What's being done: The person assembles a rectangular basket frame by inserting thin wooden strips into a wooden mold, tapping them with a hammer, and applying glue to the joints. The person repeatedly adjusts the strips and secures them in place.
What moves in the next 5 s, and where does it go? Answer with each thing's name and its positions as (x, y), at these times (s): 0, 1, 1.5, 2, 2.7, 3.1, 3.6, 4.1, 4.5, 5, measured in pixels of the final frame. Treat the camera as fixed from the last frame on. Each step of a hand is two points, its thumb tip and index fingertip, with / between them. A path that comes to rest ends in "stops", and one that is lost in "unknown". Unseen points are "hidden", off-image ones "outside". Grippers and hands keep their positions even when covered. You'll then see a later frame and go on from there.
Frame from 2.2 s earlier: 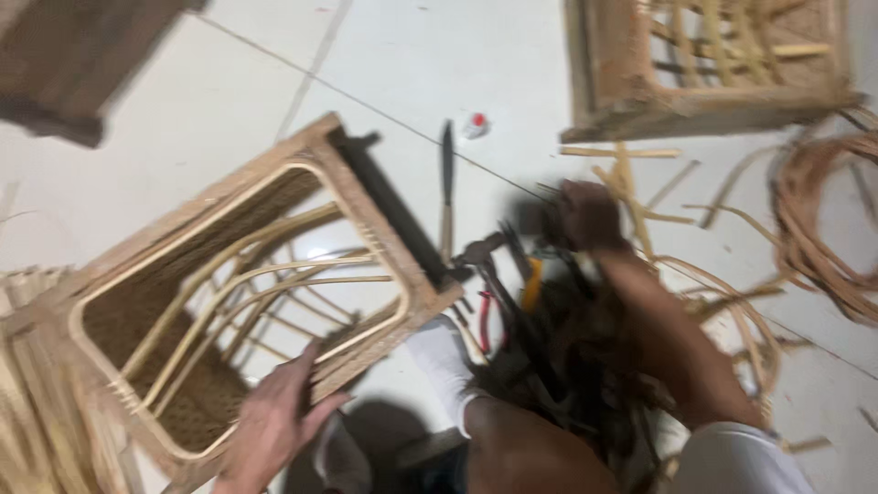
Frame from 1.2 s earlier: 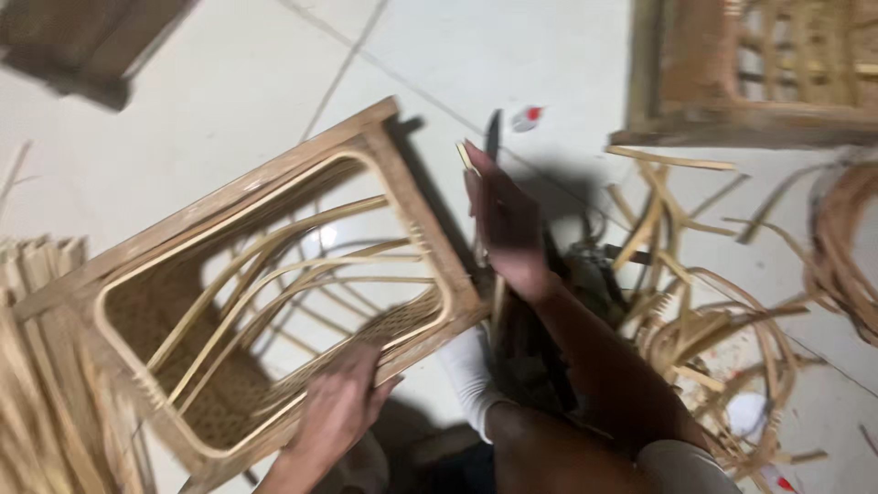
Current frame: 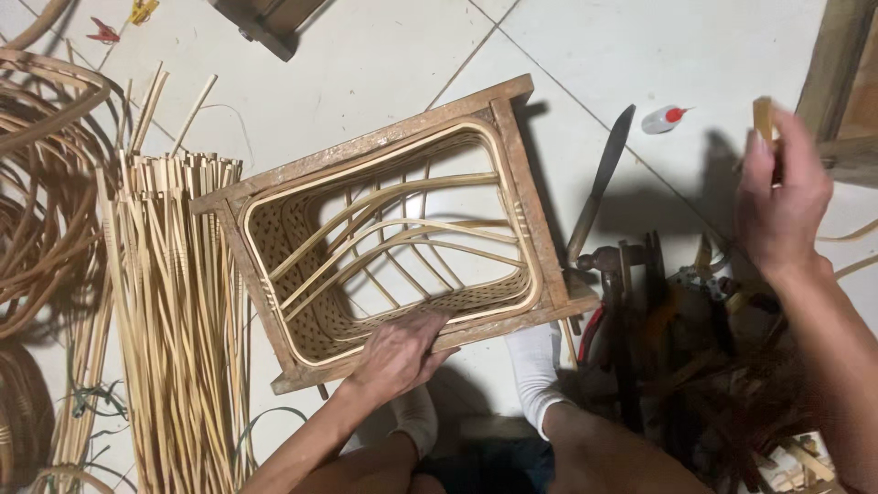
wooden mold with woven basket: (391, 240) (381, 242) (383, 238) (390, 227) (403, 242) (393, 233) (398, 202) (398, 207) stops
short bent rattan strip: (768, 158) (493, 220) (487, 218) (486, 215) (491, 228) (485, 214) (492, 190) (488, 196) stops
left hand: (443, 350)/(440, 315) (430, 350)/(442, 318) (427, 347)/(440, 316) (408, 236)/(400, 220) (387, 163)/(363, 102) (366, 161)/(334, 103) (370, 133)/(379, 74) (390, 143)/(375, 74) (343, 158)/(328, 157) (329, 154)/(333, 160)
right hand: (752, 141)/(750, 124) (463, 158)/(463, 126) (458, 159)/(455, 128) (451, 157)/(447, 129) (453, 156)/(447, 132) (443, 147)/(437, 119) (454, 140)/(446, 117) stops

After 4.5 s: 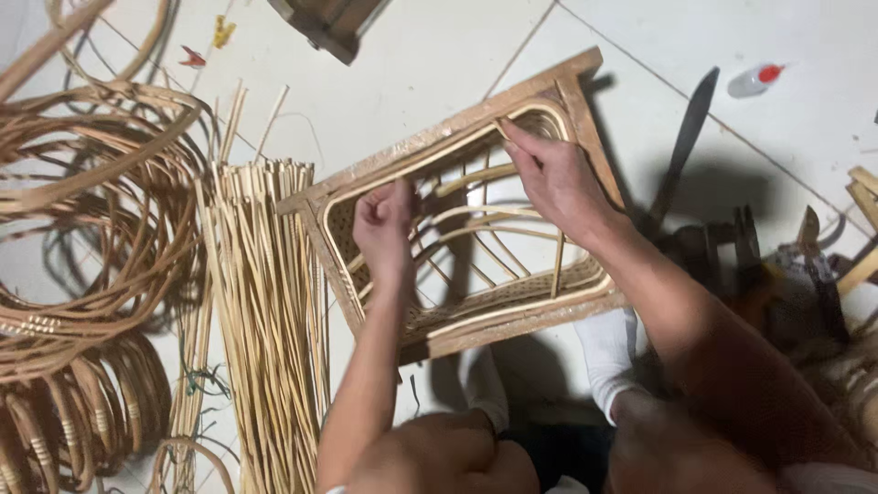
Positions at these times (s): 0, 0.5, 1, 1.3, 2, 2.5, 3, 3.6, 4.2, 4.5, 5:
wooden mold with woven basket: (464, 217) (463, 217) (462, 223) (462, 228) (444, 231) (441, 236) (428, 229) (444, 225) (445, 231) (445, 223) (442, 223)
short bent rattan strip: (551, 206) (550, 206) (551, 208) (554, 216) (551, 218) (551, 222) (544, 189) stops
wide olive bent rattan strip: hidden hidden hidden hidden hidden hidden (874, 279) (863, 254) (688, 156) (502, 207) (498, 208)
left hand: (404, 173)/(391, 172) (392, 168)/(396, 173) (402, 147)/(403, 165) (497, 152)/(451, 101) (485, 150)/(445, 137) (477, 171)/(439, 143) (435, 167)/(388, 174) (504, 340)/(482, 283) (477, 333)/(478, 303) (474, 334)/(472, 322) (473, 333)/(472, 318)
right hand: (512, 149)/(506, 123) (508, 151)/(502, 125) (514, 152)/(507, 123) (512, 157)/(504, 131) (508, 163)/(500, 139) (573, 191)/(571, 164) outside (847, 242)/(857, 237) (689, 137)/(691, 105) (467, 145)/(468, 108) (466, 157)/(468, 124)

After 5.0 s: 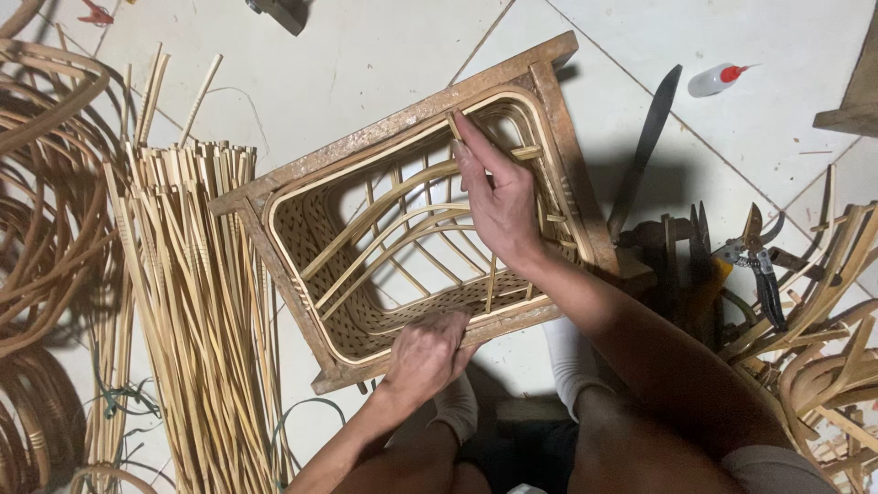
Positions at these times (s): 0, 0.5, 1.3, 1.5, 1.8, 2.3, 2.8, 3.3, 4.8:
wooden mold with woven basket: (423, 222) (432, 235) (428, 216) (429, 221) (447, 220) (422, 207) (439, 207) (444, 207) (396, 201)
wide olive bent rattan strip: (491, 209) (491, 220) (492, 217) (492, 215) (479, 187) stops
thin pale bent rattan strip: hidden hidden hidden hidden hidden (850, 161) (451, 220) (453, 219) (440, 196)
left hand: (461, 337)/(459, 322) (433, 176)/(420, 136) (411, 134)/(448, 105) (423, 149)/(451, 112) (434, 225)/(438, 187) (452, 328)/(441, 294) (460, 332)/(454, 305) (451, 324)/(448, 304) (408, 331)/(387, 296)
right hand: (462, 155)/(462, 119) (456, 167)/(452, 136) (462, 159)/(440, 124) (457, 160)/(445, 134) (722, 176)/(743, 150) (835, 166)/(844, 166) (413, 177)/(405, 144) (413, 180)/(409, 148) (820, 229)/(819, 217)

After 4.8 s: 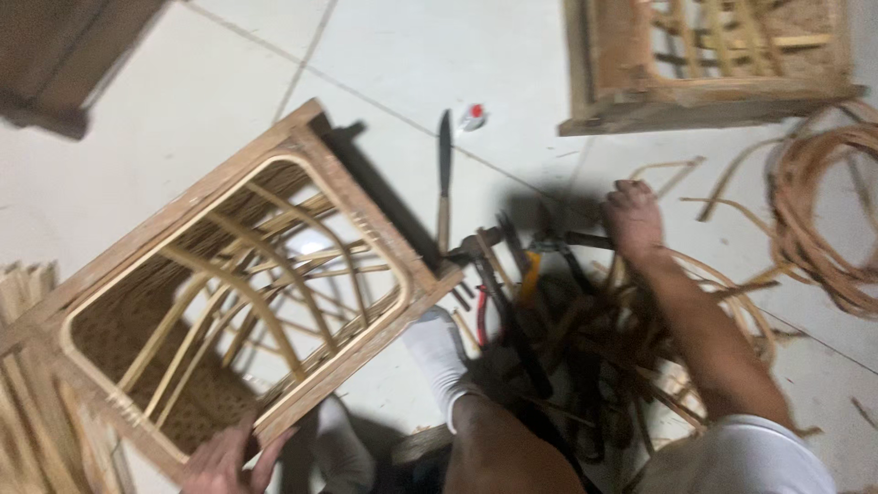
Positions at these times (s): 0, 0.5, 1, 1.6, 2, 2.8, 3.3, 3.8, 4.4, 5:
wooden mold with woven basket: (236, 302) (261, 301) (267, 288) (266, 286) (260, 304) (221, 311) (232, 303) (229, 301) (235, 305) (222, 295)
tan bent rattan strip: (624, 206) (316, 235) (195, 338) (241, 326) (242, 339) (222, 333) stops
left hand: (285, 433)/(252, 405) (307, 430)/(283, 406) (299, 437)/(284, 415) (125, 320)/(109, 282) (127, 322)/(131, 279) (272, 449)/(253, 423) (269, 443)/(256, 415) (263, 443)/(251, 416) (267, 451)/(256, 423) (259, 440)/(246, 417)
right hand: (613, 212)/(610, 203) (291, 231)/(275, 197) (133, 308)/(118, 276) (180, 301)/(166, 277) (178, 313)/(147, 288) (616, 240)/(620, 232) (640, 254)/(646, 260) (588, 344)/(595, 338) (491, 262)/(496, 255) (571, 420)/(565, 405)

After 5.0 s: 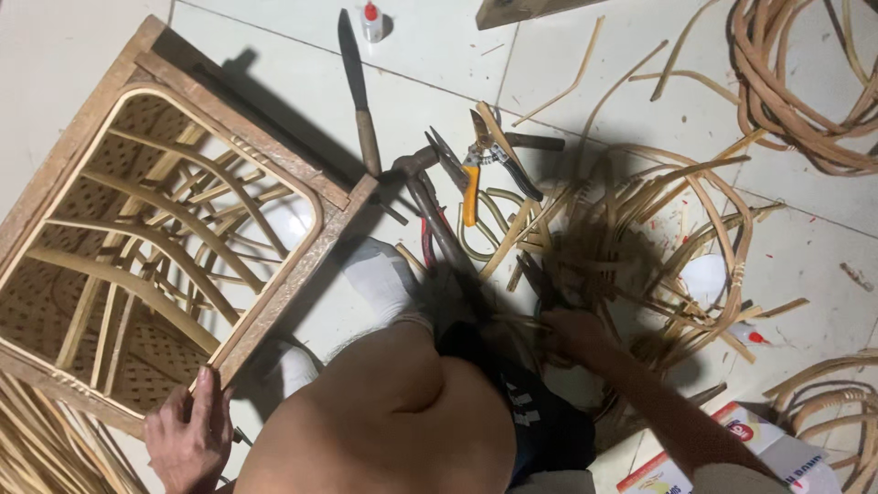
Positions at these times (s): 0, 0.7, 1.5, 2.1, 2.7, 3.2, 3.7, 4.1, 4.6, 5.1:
wooden mold with woven basket: (151, 254) (147, 264) (151, 262) (191, 253) (166, 246) (212, 235) (124, 257) (158, 234) (170, 236) (184, 273)
narrow bent rattan strip: hidden hidden hidden hidden (195, 164) (35, 319) (42, 328) (118, 313) (124, 311) (145, 332)
left hand: (232, 394)/(207, 370) (224, 395)/(200, 373) (216, 386)/(201, 368) (247, 376)/(230, 362) (239, 411)/(191, 381) (258, 397)/(220, 385) (75, 396)/(43, 386) (68, 310)/(30, 261) (68, 313)/(56, 262) (84, 334)/(56, 290)
right hand: (548, 338)/(542, 325) (585, 266)/(589, 249) (615, 220)/(621, 226) (572, 187)/(571, 178) (225, 164)/(210, 150) (28, 301)/(11, 278) (39, 307)/(15, 284) (80, 293)/(70, 275) (82, 295)/(75, 276) (120, 314)/(105, 306)

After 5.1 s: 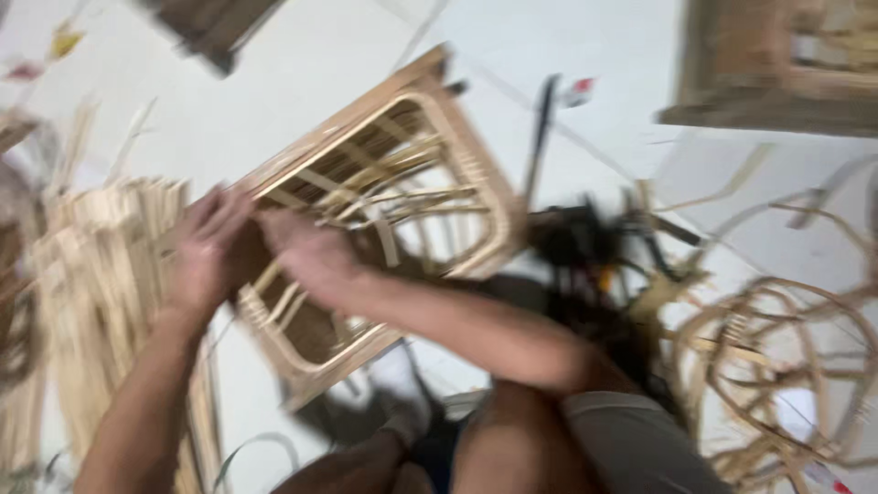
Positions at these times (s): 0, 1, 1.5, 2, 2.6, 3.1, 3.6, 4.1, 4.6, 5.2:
wooden mold with woven basket: (370, 231) (354, 215) (373, 227) (360, 215) (359, 225) (351, 228) (349, 210) (352, 179) (350, 185) (371, 215)
narrow bent rattan strip: (313, 268) (316, 245) stops
hammer: hidden (568, 254) (691, 261) (475, 314) (537, 285) (545, 290) (455, 319) (333, 348) (255, 307) (486, 306)
left hand: (249, 242)/(249, 196) (348, 359)/(355, 325) (367, 356)/(374, 330) (354, 361)/(373, 328) (345, 370)/(370, 337) (342, 381)/(354, 352) (322, 361)/(283, 338) (254, 342)/(281, 320) (249, 344)/(256, 325) (286, 350)/(265, 338)
right hand: (287, 237)/(277, 225) (544, 274)/(563, 262) (650, 273)/(664, 267) (496, 341)/(473, 307) (562, 308)/(547, 279) (566, 309)/(561, 297) (469, 337)/(446, 298) (340, 363)/(328, 330) (264, 325)/(257, 290) (494, 318)/(478, 290)

